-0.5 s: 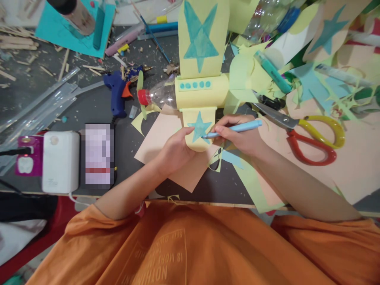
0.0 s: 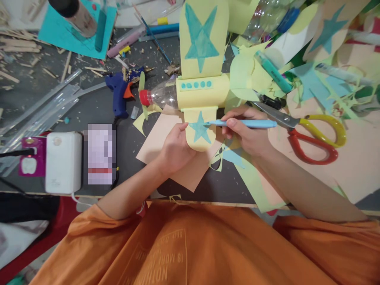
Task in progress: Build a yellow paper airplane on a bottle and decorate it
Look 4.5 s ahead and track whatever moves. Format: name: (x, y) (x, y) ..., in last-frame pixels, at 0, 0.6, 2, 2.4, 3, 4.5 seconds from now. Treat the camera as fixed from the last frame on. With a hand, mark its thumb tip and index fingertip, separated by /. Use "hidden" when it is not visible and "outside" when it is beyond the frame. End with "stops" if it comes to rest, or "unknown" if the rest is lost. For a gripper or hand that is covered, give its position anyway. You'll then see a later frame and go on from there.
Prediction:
light blue marker: (242, 123) (228, 143) (225, 141) (225, 144) (228, 147) (249, 135)
right hand: (224, 120)/(223, 123) (214, 144)/(211, 137) (210, 141)/(209, 141) (209, 146)/(208, 145) (212, 148)/(210, 148) (226, 129)/(224, 127)

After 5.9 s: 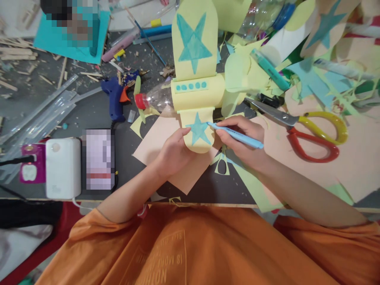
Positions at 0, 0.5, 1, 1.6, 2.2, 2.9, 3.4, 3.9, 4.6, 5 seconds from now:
light blue marker: (236, 135) (240, 135) (231, 137) (234, 135) (239, 134) (242, 134) (243, 134) (240, 137) (237, 142) (235, 143)
right hand: (214, 132)/(215, 130) (220, 129)/(221, 130) (211, 137)/(209, 132) (213, 133)/(212, 130) (218, 129)/(218, 129) (221, 128)/(220, 130) (222, 128)/(222, 130) (218, 132)/(218, 133) (214, 137)/(214, 139) (213, 139)/(212, 143)

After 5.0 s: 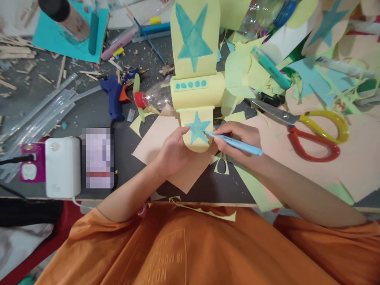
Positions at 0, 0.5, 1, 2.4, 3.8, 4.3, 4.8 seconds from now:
yellow paper and bottle airplane: (193, 91) (193, 92) (193, 92) (207, 83) (238, 101) (231, 100) (229, 98)
light blue marker: (235, 142) (241, 136) (303, 129) (281, 118) hidden (265, 77) (255, 82)
left hand: (192, 125)/(207, 127) (191, 125)/(204, 127) (192, 119)/(201, 122) (175, 107)/(191, 111) (191, 120)/(185, 101) (196, 123)/(192, 95) (195, 124)/(187, 94)
right hand: (213, 138)/(212, 142) (221, 131)/(220, 132) (274, 114)/(284, 95) (251, 116)/(255, 109) unknown

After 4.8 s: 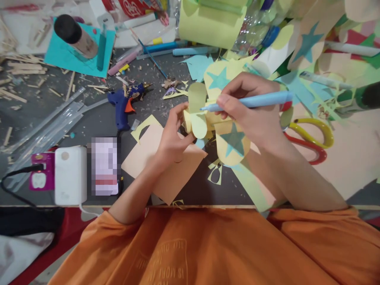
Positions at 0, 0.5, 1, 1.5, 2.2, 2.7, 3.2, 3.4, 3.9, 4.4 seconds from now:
yellow paper and bottle airplane: (226, 109) (227, 107) (225, 106) (225, 106) (222, 103) (217, 98) stops
light blue marker: (246, 102) (233, 109) (227, 113) (232, 110) (258, 93) (236, 117) (230, 119) (228, 122) (224, 129) (219, 135)
left hand: (196, 132)/(189, 106) (194, 130)/(185, 102) (196, 131)/(187, 101) (194, 131)/(186, 102) (193, 129)/(184, 101) (192, 129)/(178, 100) stops
right hand: (204, 98)/(222, 108) (201, 109)/(220, 118) (193, 115)/(215, 121) (202, 109)/(224, 117) (225, 88)/(233, 100) (209, 112)/(210, 117) (207, 116)/(211, 122) (206, 119)/(212, 124) (204, 123)/(206, 130) (202, 127)/(202, 134)

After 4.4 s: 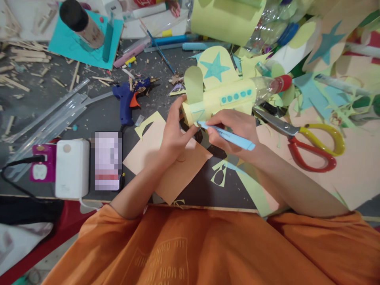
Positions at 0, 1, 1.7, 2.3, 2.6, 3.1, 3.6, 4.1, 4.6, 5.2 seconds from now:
yellow paper and bottle airplane: (229, 97) (231, 101) (231, 100) (230, 100) (230, 100) (230, 100) (230, 100) (230, 99) (230, 99) (238, 112)
light blue marker: (227, 135) (239, 116) (233, 129) (238, 115) (244, 117) (252, 112) (233, 120) (239, 119) (243, 119) (258, 105)
left hand: (197, 129)/(183, 96) (198, 129)/(189, 98) (200, 130)/(189, 99) (197, 129)/(189, 98) (199, 130)/(188, 98) (198, 129)/(188, 97) (199, 129)/(188, 97) (199, 130)/(188, 98) (200, 129)/(189, 96) (199, 132)/(197, 104)
right hand: (210, 127)/(209, 134) (214, 111)/(215, 121) (207, 125)/(218, 134) (214, 112)/(217, 121) (216, 116)/(227, 128) (218, 113)/(229, 123) (208, 120)/(210, 126) (213, 120)/(219, 128) (215, 120)/(232, 131) (214, 108)/(227, 112)

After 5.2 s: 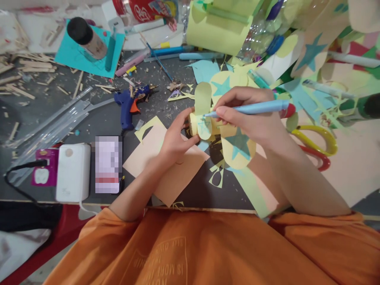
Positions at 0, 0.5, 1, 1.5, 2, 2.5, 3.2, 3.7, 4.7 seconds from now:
yellow paper and bottle airplane: (233, 116) (231, 115) (231, 115) (231, 114) (231, 114) (231, 115) (226, 109) stops
light blue marker: (247, 109) (243, 115) (246, 113) (243, 112) (240, 113) (255, 103) (233, 120) stops
right hand: (208, 113)/(220, 116) (207, 115)/(225, 122) (212, 116)/(227, 123) (208, 116)/(226, 122) (209, 112)/(222, 122) (219, 100)/(234, 109) (201, 124)/(213, 127) (204, 123)/(215, 129) (201, 121)/(212, 127)

